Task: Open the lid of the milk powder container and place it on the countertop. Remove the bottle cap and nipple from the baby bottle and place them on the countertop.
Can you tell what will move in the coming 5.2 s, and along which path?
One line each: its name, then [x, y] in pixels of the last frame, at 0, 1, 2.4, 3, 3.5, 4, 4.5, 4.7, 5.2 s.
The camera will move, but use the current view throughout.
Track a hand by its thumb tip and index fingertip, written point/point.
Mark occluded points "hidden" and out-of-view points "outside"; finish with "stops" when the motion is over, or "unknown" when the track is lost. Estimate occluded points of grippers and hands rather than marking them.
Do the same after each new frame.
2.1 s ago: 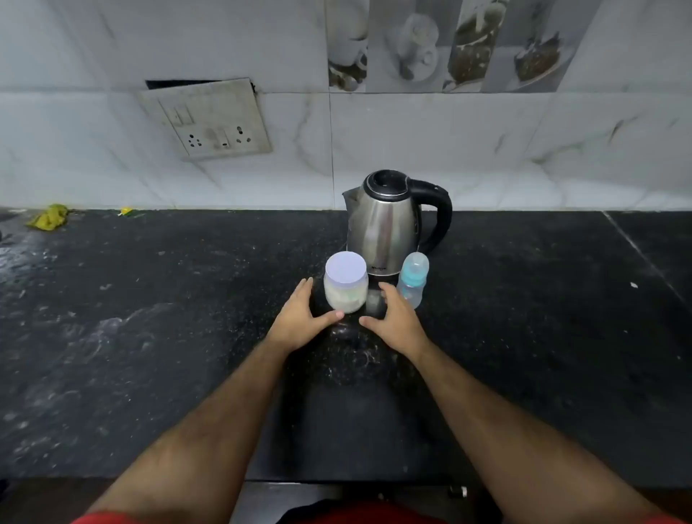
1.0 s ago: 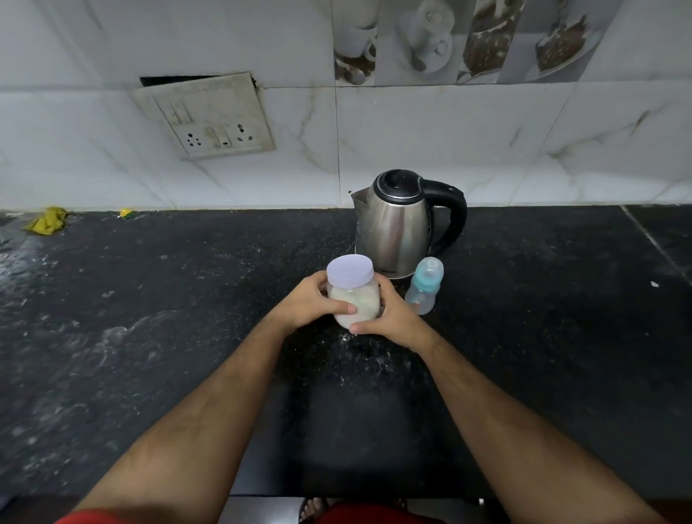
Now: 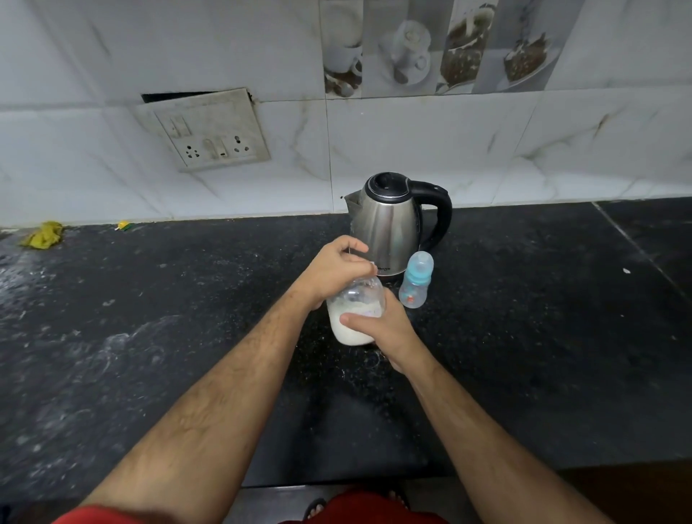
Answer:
clear jar of milk powder: [356, 311] [353, 317] [349, 319] [356, 313] [355, 311] [354, 315] [326, 309] stops
lavender jar lid: [361, 268] [347, 283] [343, 283] [300, 300] [284, 319] stops
left hand: [373, 274]/[368, 254] [346, 307]/[339, 255] [364, 303]/[350, 255] [293, 273]/[305, 288] [273, 323]/[269, 318] [279, 310]/[278, 305] [296, 317]/[308, 302] [293, 318]/[304, 301] [288, 311]/[290, 302]
right hand: [339, 324]/[355, 290] [341, 338]/[360, 295] [337, 341]/[357, 298] [344, 338]/[366, 298] [344, 336]/[365, 296] [341, 342]/[363, 301] [312, 338]/[336, 298] [307, 336]/[330, 296] [328, 333]/[357, 283]

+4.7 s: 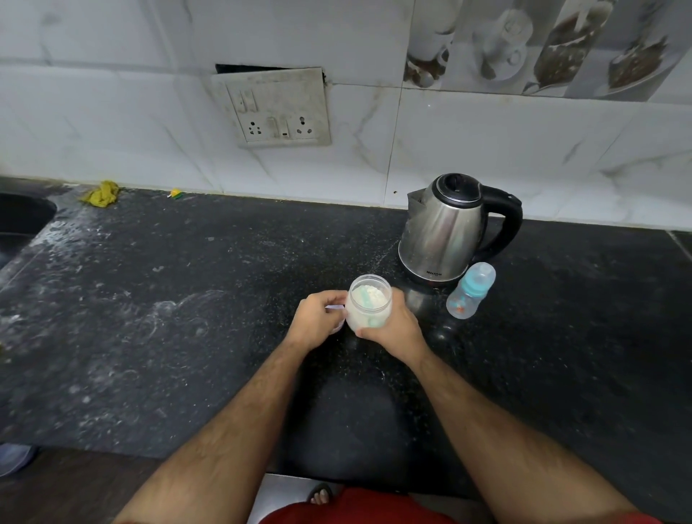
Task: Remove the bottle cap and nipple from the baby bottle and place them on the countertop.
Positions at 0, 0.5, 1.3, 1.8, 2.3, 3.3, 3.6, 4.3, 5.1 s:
clear baby bottle: [465, 303] [465, 303] [465, 303] [467, 304] [479, 318] [502, 368] [507, 369] [553, 368] [523, 352]
clear bottle cap: [481, 274] [481, 274] [481, 274] [478, 274] [485, 279] [509, 316] [513, 309] [487, 314] hidden
bottle nipple with teal ring: [475, 286] [475, 286] [475, 286] [474, 287] [482, 294] [505, 334] [511, 334] [557, 334] [530, 305]
left hand: [341, 313]/[353, 297] [338, 305]/[340, 296] [445, 318]/[438, 299] [462, 314]/[451, 279] [475, 317]/[475, 295] [503, 311]/[509, 309] [510, 304]/[510, 294] [487, 324]/[480, 294] [557, 316]/[554, 318]
right hand: [354, 333]/[380, 295] [375, 333]/[409, 285] [481, 333]/[490, 317] [478, 316]/[476, 288] [472, 325]/[477, 291] [485, 363]/[491, 343] [489, 362]/[499, 343] [531, 360]/[551, 342] [507, 346]/[501, 330]

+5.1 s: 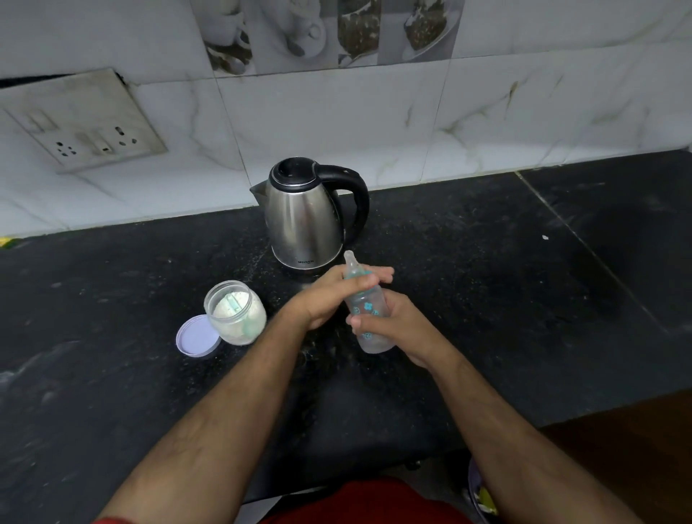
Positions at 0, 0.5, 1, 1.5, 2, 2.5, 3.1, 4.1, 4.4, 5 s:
clear baby bottle: [370, 320] [353, 311] [356, 297] [355, 299] [363, 307] [363, 314] [363, 313] [393, 300] [393, 301] [335, 330]
bottle nipple with teal ring: [357, 274] [344, 274] [345, 269] [342, 271] [350, 274] [353, 283] [344, 276] [321, 295] stops
left hand: [382, 279]/[391, 280] [363, 275]/[365, 274] [354, 250]/[357, 256] [363, 262]/[342, 257] [349, 283]/[352, 266] [352, 283]/[361, 272] [343, 287]/[342, 266] [325, 306]/[313, 273] [325, 304]/[305, 273] [314, 348]/[327, 327]
right hand: [350, 319]/[349, 304] [337, 325]/[343, 312] [345, 313]/[360, 294] [343, 317]/[364, 297] [347, 322]/[359, 304] [349, 331]/[360, 314] [347, 336]/[363, 316] [376, 312]/[392, 293] [376, 314]/[392, 291] [326, 349]/[330, 324]

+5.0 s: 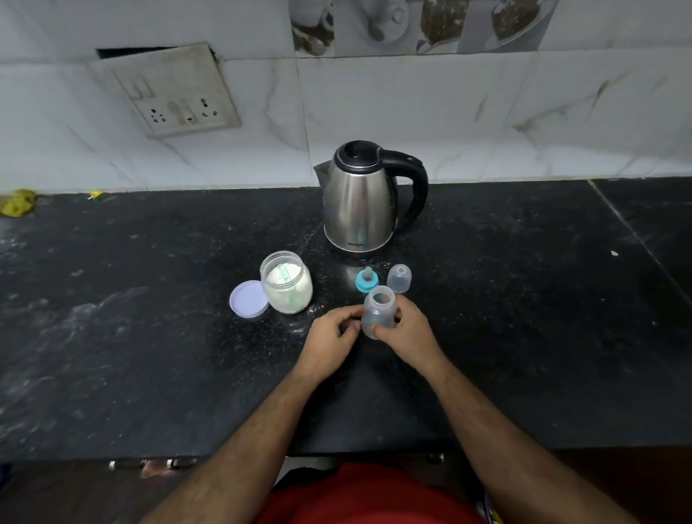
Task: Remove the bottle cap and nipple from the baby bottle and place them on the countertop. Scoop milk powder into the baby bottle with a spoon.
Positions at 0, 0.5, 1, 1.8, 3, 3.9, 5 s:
clear baby bottle: [378, 312] [339, 306] stops
small mint green scoop: [284, 273] [284, 273] [284, 273] hidden [302, 287] hidden [310, 275]
left hand: [355, 327]/[371, 308] [318, 324]/[330, 305] [276, 307]/[266, 298] [294, 312]/[286, 264] [297, 316]/[290, 260] stops
right hand: [368, 329]/[374, 306] [333, 324]/[339, 298] [360, 290]/[355, 274] [296, 266]/[284, 269] [307, 270]/[301, 273] [311, 282]/[308, 287] [319, 269]/[319, 273]

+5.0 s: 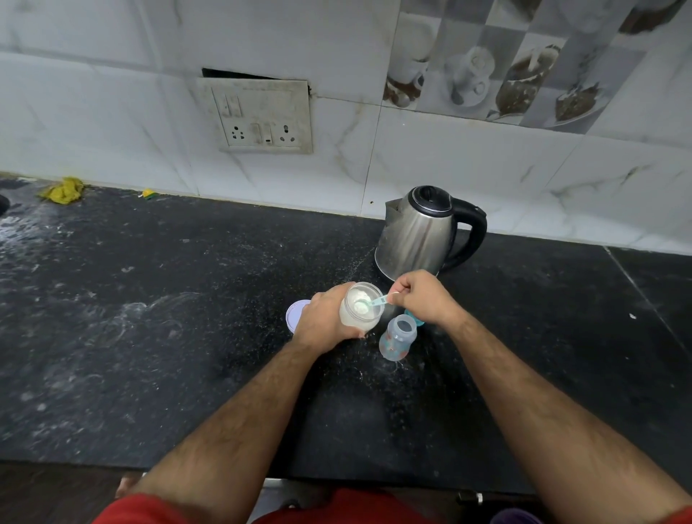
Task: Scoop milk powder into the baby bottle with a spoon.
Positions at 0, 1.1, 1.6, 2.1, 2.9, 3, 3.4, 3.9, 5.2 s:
small mint green scoop: [374, 303] [404, 292] [431, 315] [424, 323] [420, 328] [421, 328] [427, 317] [380, 285] [344, 301]
left hand: [367, 337]/[360, 286] [360, 334]/[322, 281] [403, 354]/[383, 312] [409, 351]/[398, 321] [411, 350]/[398, 320] [411, 350]/[399, 319] [401, 348]/[388, 319] [344, 322]/[331, 303] [325, 324]/[319, 299]
right hand: [390, 298]/[393, 303] [426, 297]/[426, 302] [448, 321]/[452, 332] [441, 327]/[443, 333] [433, 340]/[436, 347] [434, 339]/[436, 345] [443, 327]/[443, 329] [398, 285]/[396, 290] [365, 305]/[358, 309]

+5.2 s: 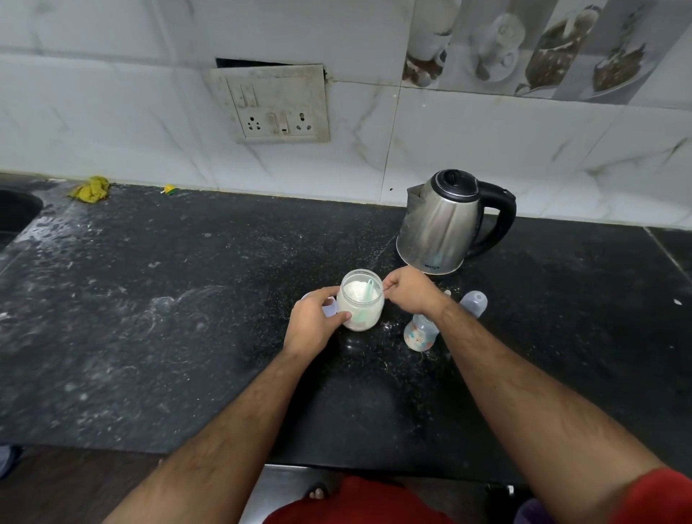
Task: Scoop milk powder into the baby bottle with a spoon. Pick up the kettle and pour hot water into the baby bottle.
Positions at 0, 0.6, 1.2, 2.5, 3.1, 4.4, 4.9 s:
clear baby bottle: [422, 333] [422, 333] [428, 321] [424, 295] [426, 297] [413, 361] [416, 350]
steel kettle with black handle: [441, 224] [441, 224] [441, 224] [447, 220] [477, 187] [541, 370] [537, 372]
left hand: [348, 315]/[341, 290] [377, 348]/[371, 331] [448, 339]/[427, 308] [443, 311]/[421, 285] [443, 313]/[423, 292] [429, 380]/[410, 345] [430, 367]/[417, 333]
right hand: [388, 296]/[381, 300] [437, 278]/[426, 270] [508, 281]/[501, 269] [486, 213]/[491, 207] [527, 183]/[532, 179] [614, 352]/[621, 350] [601, 343]/[605, 347]

